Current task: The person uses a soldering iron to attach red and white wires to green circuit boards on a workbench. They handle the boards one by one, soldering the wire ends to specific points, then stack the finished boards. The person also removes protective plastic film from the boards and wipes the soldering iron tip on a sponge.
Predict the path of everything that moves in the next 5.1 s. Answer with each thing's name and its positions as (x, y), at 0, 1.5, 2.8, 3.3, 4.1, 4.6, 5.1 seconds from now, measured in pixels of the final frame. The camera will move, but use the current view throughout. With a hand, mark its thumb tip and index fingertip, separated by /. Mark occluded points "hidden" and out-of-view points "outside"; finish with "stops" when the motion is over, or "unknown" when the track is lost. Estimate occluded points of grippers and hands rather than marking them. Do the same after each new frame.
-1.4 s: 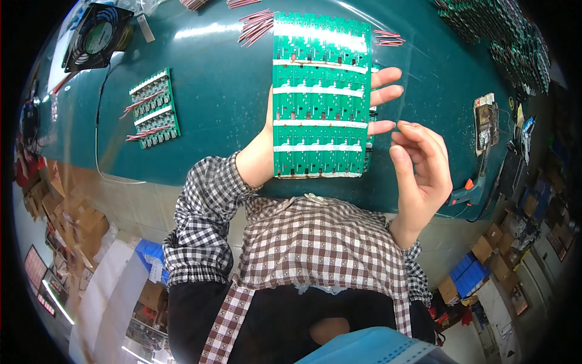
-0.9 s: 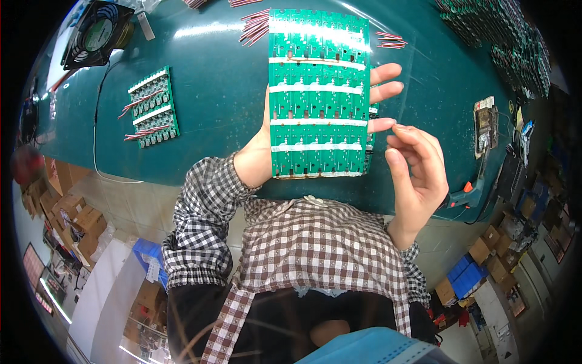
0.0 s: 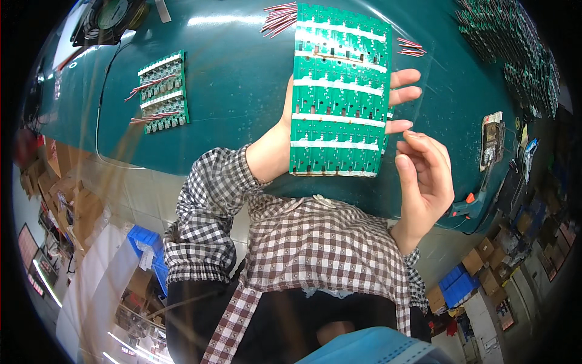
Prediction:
green circuit board panel: hidden (387, 84) (410, 130) (412, 133) stops
teal soldering gun with orange trigger: (475, 202) (475, 202) (475, 202) (475, 202) (475, 202) (473, 195) (488, 225)
right hand: (397, 156)/(412, 137) (386, 174)/(410, 152) (411, 170)/(429, 155) (410, 175)/(428, 157) (463, 199)/(471, 201) (465, 195)/(466, 208) (478, 218)/(478, 216)

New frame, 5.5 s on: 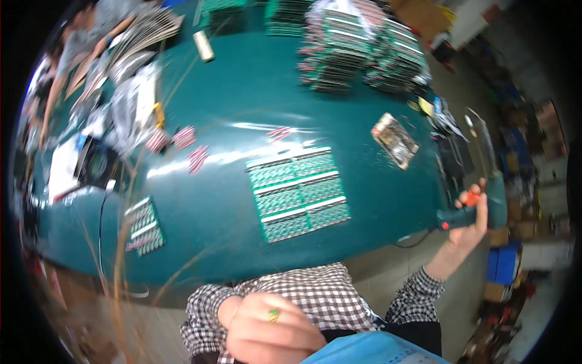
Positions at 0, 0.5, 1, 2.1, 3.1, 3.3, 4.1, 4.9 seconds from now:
teal soldering gun with orange trigger: (491, 202) (415, 194) (373, 197) (432, 190) (432, 193) (432, 193) (437, 187) (417, 202)
left hand: (279, 359)/(303, 351) (260, 320)/(273, 315) (280, 163)/(285, 158) (305, 192)/(305, 185) (322, 209)/(322, 202) (325, 210)/(325, 204) stops
right hand: (479, 193)/(476, 178) (405, 197)/(395, 185) (365, 209)/(354, 195) (426, 188)/(419, 184) (427, 187)/(423, 185) (426, 187)/(422, 186) (425, 184)/(428, 181) (422, 206)/(423, 189)

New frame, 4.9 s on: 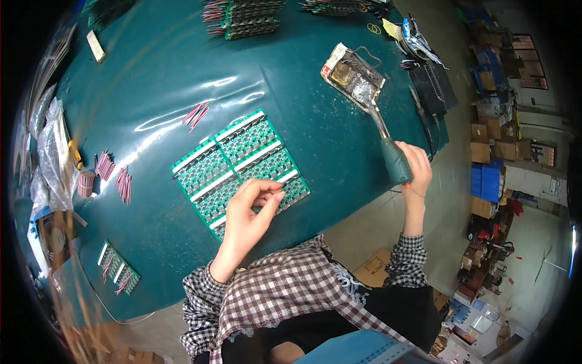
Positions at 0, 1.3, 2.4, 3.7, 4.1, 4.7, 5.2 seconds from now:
teal soldering gun with orange trigger: (393, 157) (433, 133) (427, 128) (416, 139) (435, 168) (434, 160) (393, 141)
left hand: (279, 196)/(276, 188) (276, 194)/(275, 186) (277, 195)/(276, 186) (278, 193)/(276, 185) (277, 195)/(277, 187) (247, 204)/(243, 195) (121, 191)/(114, 187)
right hand: (399, 158)/(400, 140) (415, 134)/(416, 125) (424, 126)/(414, 129) (398, 139)/(403, 135) (422, 166)/(416, 160) (420, 156)/(412, 148) (380, 144)/(372, 133)

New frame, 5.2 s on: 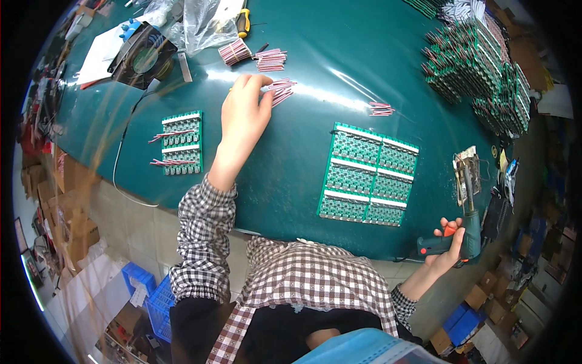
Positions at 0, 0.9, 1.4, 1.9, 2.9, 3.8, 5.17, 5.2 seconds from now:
teal soldering gun with orange trigger: (468, 233) (463, 218) (464, 220) (462, 220) (450, 177) (421, 172) (445, 189) (448, 192)
loose bunch of red and white wires: (279, 91) (277, 79) (342, 74) (345, 79) stops
single red and white wire lead: hidden hidden hidden hidden (370, 125) (372, 164) (334, 141) (334, 141)
left hand: (268, 91)/(267, 82) (286, 91)/(277, 65) (344, 85)/(350, 68) (331, 83)/(329, 77) (361, 126)/(361, 128) (365, 167)/(364, 163) (333, 139)/(332, 140) (334, 140)/(332, 140)
right hand: (462, 229)/(459, 219) (455, 213)/(451, 203) (456, 217)/(453, 206) (454, 218)/(450, 205) (415, 172)/(431, 153) (378, 170)/(400, 153) (439, 196)/(424, 179) (440, 199)/(424, 181)

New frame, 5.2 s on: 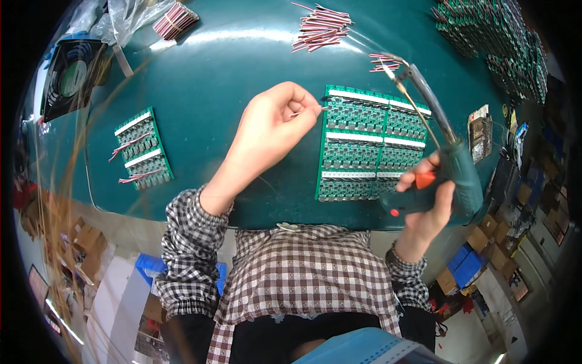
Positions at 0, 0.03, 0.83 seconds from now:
single red and white wire lead: (314, 110) (314, 109) (280, 101)
left hand: (313, 109)/(312, 108) (315, 109)/(313, 108) (290, 104)/(286, 95)
right hand: (450, 185)/(432, 156) (451, 189)/(431, 158) (465, 191)/(449, 168)

